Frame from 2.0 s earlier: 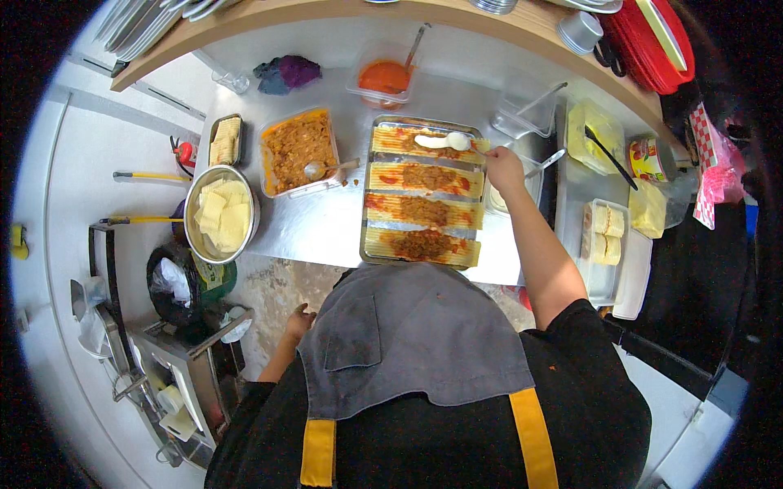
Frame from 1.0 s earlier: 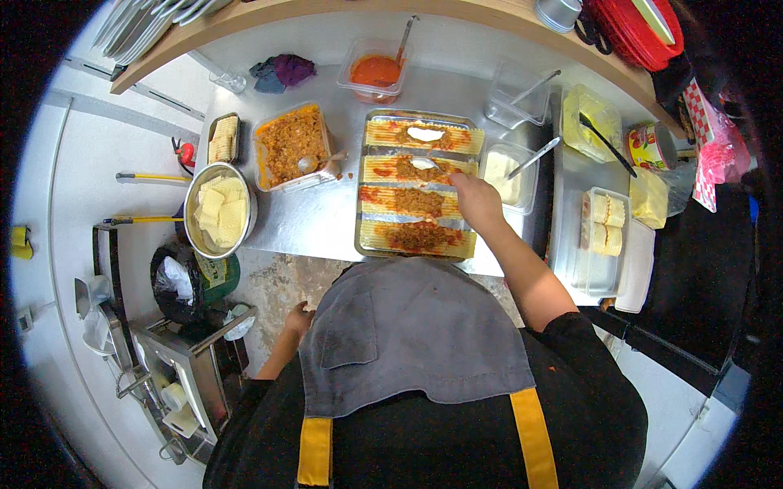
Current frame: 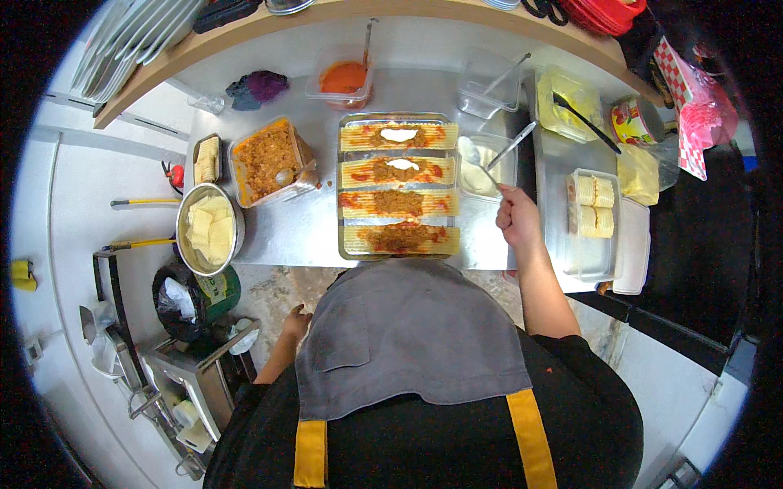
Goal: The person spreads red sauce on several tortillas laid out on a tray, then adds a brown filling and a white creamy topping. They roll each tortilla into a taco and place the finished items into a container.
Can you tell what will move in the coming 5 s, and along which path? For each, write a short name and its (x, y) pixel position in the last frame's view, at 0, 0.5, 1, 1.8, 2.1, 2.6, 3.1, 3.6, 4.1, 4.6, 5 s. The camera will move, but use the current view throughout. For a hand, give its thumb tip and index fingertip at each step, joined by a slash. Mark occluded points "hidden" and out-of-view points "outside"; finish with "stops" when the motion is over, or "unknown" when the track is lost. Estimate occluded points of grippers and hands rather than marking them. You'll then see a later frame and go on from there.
metal cream spoon: (482, 169) (478, 172) (485, 177) (412, 210) (438, 214) (453, 196) (479, 169) (490, 177) (461, 209) (406, 247) (436, 247)
left hand: (310, 315)/(301, 304) (312, 313)/(302, 302) (320, 324)/(310, 314) (303, 322)/(294, 312) (296, 326)/(287, 315) (293, 319)/(283, 309) (314, 334)/(304, 326) (318, 334)/(307, 323) (300, 321)/(290, 311) stops
right hand: (504, 191)/(499, 186) (488, 177)/(486, 176) (502, 197)/(498, 193) (437, 219)/(434, 216) (463, 223)/(461, 221) (485, 217)/(478, 213) (489, 175)/(490, 172) (503, 196)/(499, 189) (488, 233)/(482, 225) (437, 262)/(431, 251) (463, 269)/(460, 256)

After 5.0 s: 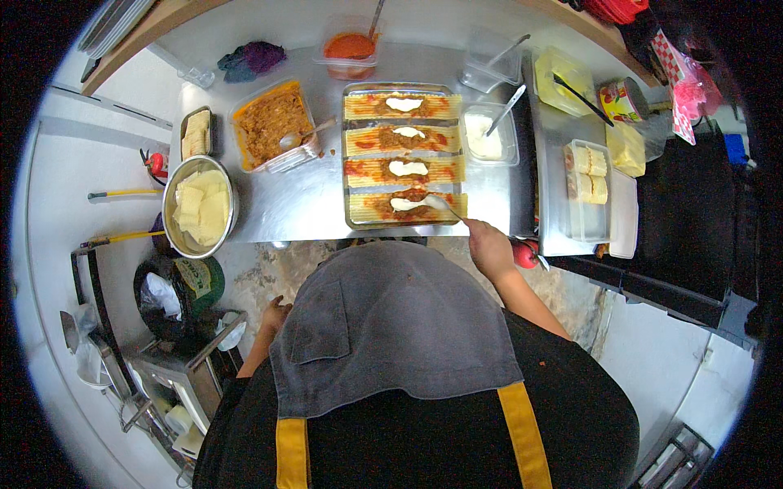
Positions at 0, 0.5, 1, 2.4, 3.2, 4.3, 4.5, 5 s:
metal cream spoon: (449, 210) (465, 215) (493, 141) (503, 138) stops
metal baking tray: (403, 156) (403, 156) (403, 156) (401, 157) (389, 186) (398, 177) stops
clear tub of brown filling with serving spoon: (275, 125) (275, 125) (275, 125) (275, 125) (279, 94) (279, 82) stops
ridged pasta sheet with filling: (407, 207) (407, 207) (407, 207) (407, 206) (357, 231) (341, 180) (338, 176) (338, 173)
ridged pasta sheet with filling: (405, 171) (405, 171) (405, 171) (403, 172) (384, 203) (382, 175) stops
ridged pasta sheet with filling: (403, 139) (403, 139) (403, 139) (402, 140) (405, 177) (417, 176) stops
ridged pasta sheet with filling: (403, 106) (403, 106) (403, 106) (401, 106) (430, 151) (453, 176) stops
left hand: (290, 303)/(281, 293) (293, 301)/(281, 291) (307, 313)/(295, 304) (293, 263)/(287, 257) (269, 114)/(291, 118) (346, 236)/(341, 237) (345, 221)/(344, 222) (339, 188)/(337, 190)
right hand: (472, 234)/(467, 221) (491, 228)/(482, 225) (511, 158)/(503, 152) (458, 179)/(455, 182) (416, 244)/(418, 236) (364, 238)/(365, 232) (365, 220)/(367, 220) (355, 194)/(354, 185)

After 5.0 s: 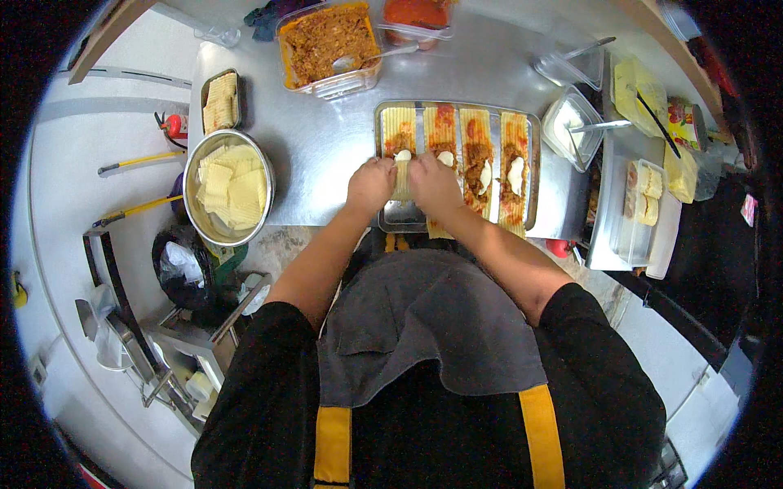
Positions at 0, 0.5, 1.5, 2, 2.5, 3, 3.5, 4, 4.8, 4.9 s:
ridged pasta sheet with filling: (399, 161) (399, 160) (398, 166) (399, 166) (400, 144) (396, 141) (396, 152) stops
left hand: (393, 170)/(389, 171) (393, 195)/(394, 168) (390, 184)/(390, 168) (396, 185)/(392, 168) (393, 158)/(387, 135) (394, 177)/(385, 138) (396, 190)/(389, 160) (394, 172)/(392, 155) (394, 188)/(395, 182) (397, 192)/(398, 181)
right hand: (411, 182)/(412, 171) (408, 191)/(403, 172) (405, 188)/(405, 171) (408, 184)/(406, 169) (405, 151)/(407, 130) (402, 159)/(394, 135) (406, 177)/(400, 155) (407, 162)/(400, 151) (405, 154)/(411, 138) (403, 159)/(407, 141)

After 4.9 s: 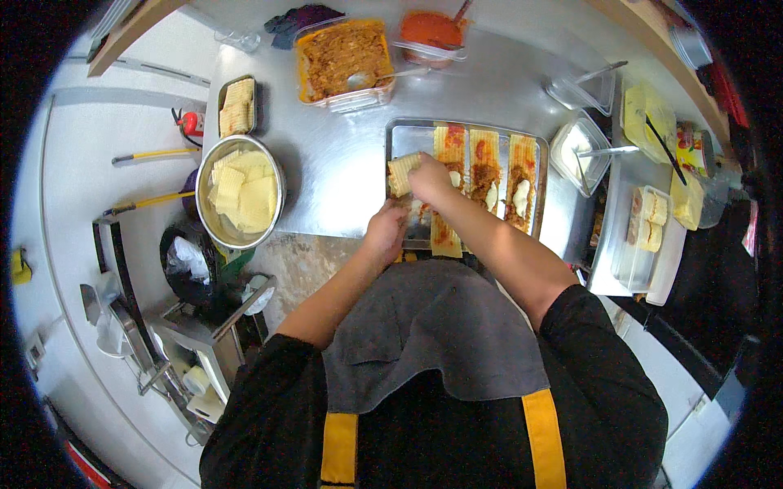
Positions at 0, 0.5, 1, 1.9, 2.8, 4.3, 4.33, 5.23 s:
ridged pasta sheet with filling: (404, 174) (405, 179) (417, 178) (421, 201) (642, 260) (634, 262) stops
left hand: (404, 208)/(406, 198) (408, 205)/(407, 186) (412, 176)/(415, 153) (409, 188)/(404, 199) (415, 223)/(413, 215) (436, 237)/(437, 231) (439, 234)/(440, 229) (434, 217)/(441, 189)
right hand: (412, 177)/(418, 158) (415, 175)/(415, 165) (422, 206)/(421, 206) (422, 199)/(418, 187) (644, 259)/(638, 240) (460, 245)/(461, 233) (452, 243)/(454, 232) (451, 212)/(451, 191)

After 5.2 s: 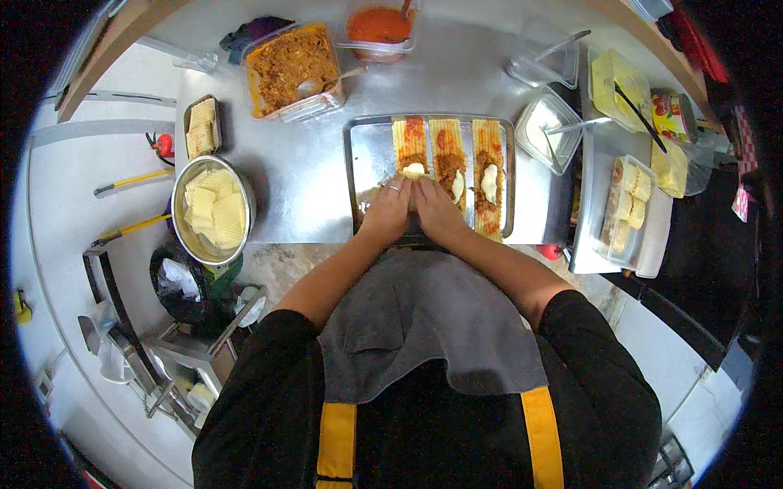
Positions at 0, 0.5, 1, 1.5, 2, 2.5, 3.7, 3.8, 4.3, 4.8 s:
ridged pasta sheet with filling: (412, 169) (412, 183) (407, 167) (407, 165) (405, 163) (398, 176) (403, 164) (407, 165) (401, 170) (484, 175)
left hand: (404, 212)/(408, 183) (407, 206)/(406, 188) (404, 166)/(393, 154) (392, 152)/(397, 151) (405, 190)/(398, 156) (394, 190)/(391, 170) (383, 159)/(377, 146) (392, 156)/(386, 145) (391, 172)/(386, 170) (375, 180)/(375, 165)
right hand: (421, 205)/(418, 183) (422, 198)/(419, 189) (419, 169)/(419, 147) (417, 180)/(415, 151) (413, 176)/(411, 151) (409, 183)/(408, 160) (413, 191)/(421, 162) (420, 195)/(428, 185) (402, 166)/(404, 166) (479, 166)/(464, 152)

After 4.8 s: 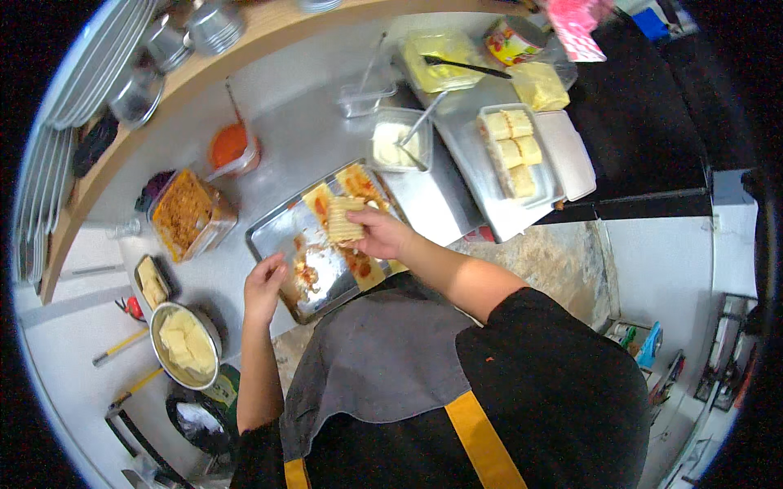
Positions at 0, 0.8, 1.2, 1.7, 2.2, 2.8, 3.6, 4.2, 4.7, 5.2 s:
ridged pasta sheet with filling: (346, 219) (527, 172) (541, 177) stops
ridged pasta sheet with filling: (346, 242) (346, 242) (346, 242) (343, 236) (342, 232) (341, 230) (343, 236) (332, 220) (334, 221) (333, 227)
left hand: (282, 268)/(280, 256) (332, 260)/(329, 253) (337, 280)/(331, 275) (368, 295)/(361, 281) (359, 276)/(357, 273) (336, 237)/(332, 235) (350, 254)/(341, 240) (334, 220)/(320, 216) (331, 223)/(321, 222) (341, 250)/(326, 226)
right hand: (347, 212)/(334, 207) (519, 170)/(515, 168) (543, 171)/(531, 171) (522, 166)/(521, 160) (379, 273)/(370, 263) (360, 247)/(350, 235) (361, 244)/(352, 235) (349, 230)/(337, 210) (352, 236)/(339, 216) (347, 238)/(335, 224)

